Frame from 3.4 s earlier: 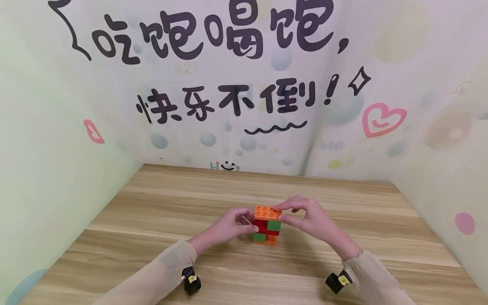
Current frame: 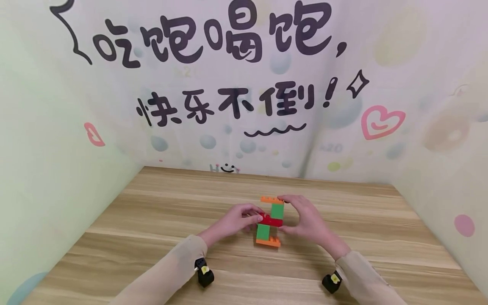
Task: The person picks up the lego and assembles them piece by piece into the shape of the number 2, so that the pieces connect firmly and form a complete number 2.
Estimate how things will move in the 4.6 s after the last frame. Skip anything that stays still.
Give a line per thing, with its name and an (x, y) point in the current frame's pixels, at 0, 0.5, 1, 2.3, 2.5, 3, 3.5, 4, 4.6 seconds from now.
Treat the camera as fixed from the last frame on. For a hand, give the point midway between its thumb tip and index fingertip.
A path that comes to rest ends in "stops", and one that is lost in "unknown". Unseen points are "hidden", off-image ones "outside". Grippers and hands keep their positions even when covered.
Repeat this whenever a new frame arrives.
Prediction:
left hand: (263, 216) (263, 216) (263, 223) (268, 233) stops

